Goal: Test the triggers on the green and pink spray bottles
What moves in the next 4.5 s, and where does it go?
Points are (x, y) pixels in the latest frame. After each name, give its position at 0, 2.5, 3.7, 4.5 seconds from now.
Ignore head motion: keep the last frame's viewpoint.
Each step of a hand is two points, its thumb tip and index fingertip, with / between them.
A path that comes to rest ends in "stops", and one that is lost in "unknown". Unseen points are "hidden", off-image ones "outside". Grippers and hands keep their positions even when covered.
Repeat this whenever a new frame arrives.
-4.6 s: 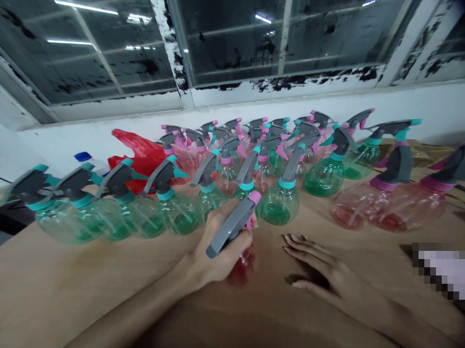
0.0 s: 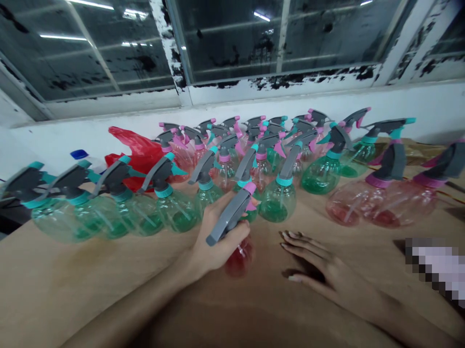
pink spray bottle with grey trigger head: (237, 239) (242, 243) (327, 203) (319, 187)
left hand: (243, 223)/(253, 213) (252, 221)/(262, 214) (311, 247)/(309, 215) (312, 231)/(314, 223)
right hand: (296, 276)/(282, 246) (294, 280)/(282, 243) (329, 217)/(335, 194) (352, 200)/(349, 193)

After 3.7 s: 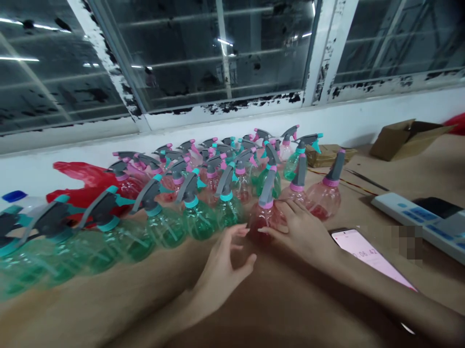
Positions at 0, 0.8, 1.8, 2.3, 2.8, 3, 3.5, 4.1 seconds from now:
pink spray bottle with grey trigger head: (264, 215) (259, 201) stops
pink spray bottle with grey trigger head: (294, 194) (292, 198) (294, 218) (241, 262) (192, 270) (198, 265) stops
left hand: (249, 258)/(246, 229) (251, 243)/(253, 235) (283, 234)/(278, 223) (254, 247)/(255, 228) (194, 253)/(202, 232) (197, 253)/(211, 228) (197, 253)/(206, 239) (196, 254)/(205, 240)
right hand: (264, 227)/(270, 205) (276, 211)/(279, 203) (292, 223)/(302, 207) (219, 301)/(238, 256) (242, 292)/(238, 254) (245, 290)/(237, 255) (247, 289)/(237, 255) (249, 289)/(239, 255)

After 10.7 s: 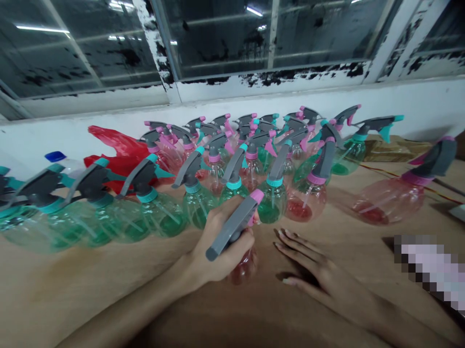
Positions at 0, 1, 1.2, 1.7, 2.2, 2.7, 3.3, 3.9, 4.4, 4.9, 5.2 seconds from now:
pink spray bottle with grey trigger head: hidden (242, 247) (242, 248) (241, 248) (240, 250) (242, 248) (285, 252) (377, 228) (357, 191) (350, 183) (350, 185)
pink spray bottle with grey trigger head: (397, 192) (397, 192) (397, 192) (397, 192) (397, 192) (397, 192) (397, 192) (397, 192) (397, 192) (397, 192) (389, 184)
right hand: (291, 279)/(278, 245) (290, 279)/(277, 244) (290, 279)/(277, 244) (290, 279)/(277, 244) (290, 279)/(277, 244) (290, 280)/(277, 244) (303, 298)/(292, 241) (373, 255)/(381, 215) (355, 206)/(369, 185) (351, 196)/(362, 175) (413, 195)/(411, 200)

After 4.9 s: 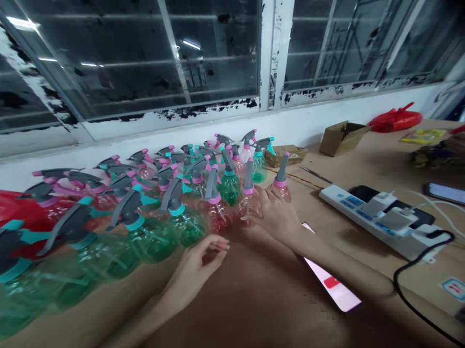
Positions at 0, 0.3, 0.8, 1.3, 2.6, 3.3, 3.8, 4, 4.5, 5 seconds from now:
pink spray bottle with grey trigger head: (279, 189) (275, 193) (274, 194) (258, 245) hidden (136, 326) stops
left hand: (225, 252)/(228, 247) (229, 249)/(231, 249) (238, 257)/(241, 258) (215, 276)/(215, 252) unknown
right hand: (247, 212)/(253, 193) (275, 204)/(280, 207) (274, 186)/(275, 181) (250, 248)/(252, 230) (206, 306)/(198, 273) (210, 302)/(201, 273) (211, 302)/(200, 271) (209, 303)/(199, 274) stops

